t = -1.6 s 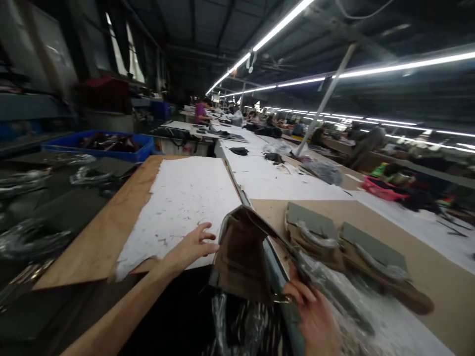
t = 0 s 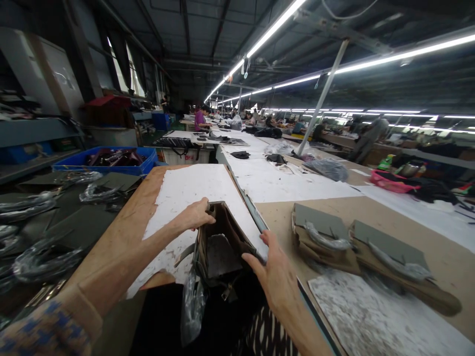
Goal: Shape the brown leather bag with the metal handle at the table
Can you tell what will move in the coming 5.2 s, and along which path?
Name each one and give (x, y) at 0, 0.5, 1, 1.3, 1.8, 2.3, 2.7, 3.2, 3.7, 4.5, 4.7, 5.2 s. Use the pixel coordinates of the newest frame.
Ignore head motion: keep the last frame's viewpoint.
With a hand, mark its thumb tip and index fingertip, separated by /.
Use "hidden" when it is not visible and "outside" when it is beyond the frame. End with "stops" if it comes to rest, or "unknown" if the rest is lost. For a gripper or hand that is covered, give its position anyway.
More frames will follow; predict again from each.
brown and olive leather bag with wrapped handles: (224, 247) (234, 239) (236, 236) (237, 235) (244, 239) (243, 238) (242, 239) (241, 238) (241, 237) (248, 234) stops
right hand: (250, 253)/(263, 233) (270, 229)/(266, 231) (270, 228)/(269, 230) (271, 230)/(269, 232) (271, 231)/(270, 234) (269, 229)/(268, 231) (268, 229)/(267, 231) (262, 222)/(259, 218) (262, 219)/(260, 222) (269, 218)/(268, 222) stops

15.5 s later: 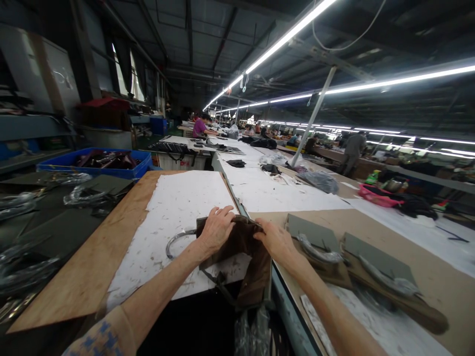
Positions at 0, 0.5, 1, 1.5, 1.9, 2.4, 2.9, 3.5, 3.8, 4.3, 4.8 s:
brown and olive leather bag with wrapped handles: (239, 257) (226, 257) (231, 261) (234, 260) (234, 259) (231, 256) stops
left hand: (232, 223)/(234, 222) (229, 231)/(235, 231) (207, 232)/(216, 225) (213, 231)/(219, 229) (215, 232)/(220, 231) (216, 230)/(217, 232) (210, 227)/(212, 218) (214, 225)/(213, 224) (210, 224)/(211, 224) stops
right hand: (259, 235)/(256, 229) (241, 232)/(234, 229) (242, 234)/(239, 238) (244, 234)/(242, 237) (244, 234)/(242, 237) (241, 225)/(243, 230) (241, 219)/(242, 221) (240, 220)/(242, 223) (238, 219)/(241, 223) stops

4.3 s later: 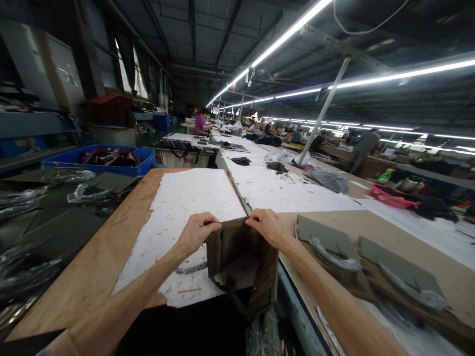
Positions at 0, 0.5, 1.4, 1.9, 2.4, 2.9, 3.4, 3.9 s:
brown and olive leather bag with wrapped handles: (242, 261) (240, 262) (250, 268) (243, 273) (242, 272) (241, 274) (237, 270) (238, 272)
left hand: (220, 226)/(220, 229) (220, 225)/(221, 230) (239, 227)/(248, 227) (233, 233)/(247, 226) (245, 231)/(247, 232) (245, 231)/(245, 234) (245, 231)/(244, 237) (233, 231)/(233, 234)
right hand: (249, 221)/(252, 225) (248, 219)/(253, 226) (271, 236)/(268, 237) (260, 237)/(263, 242) (256, 238)/(263, 245) (255, 236)/(258, 241) (252, 235)/(255, 236) (254, 234)/(259, 242)

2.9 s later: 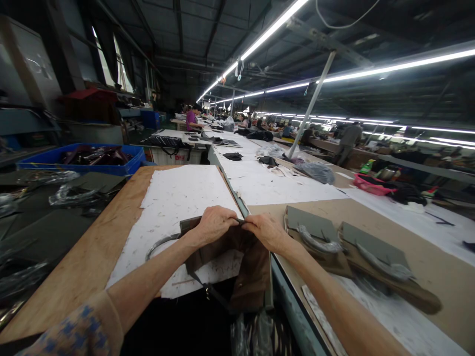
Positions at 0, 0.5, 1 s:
left hand: (235, 222)/(235, 224) (235, 222)/(234, 228) (223, 222)/(224, 225)

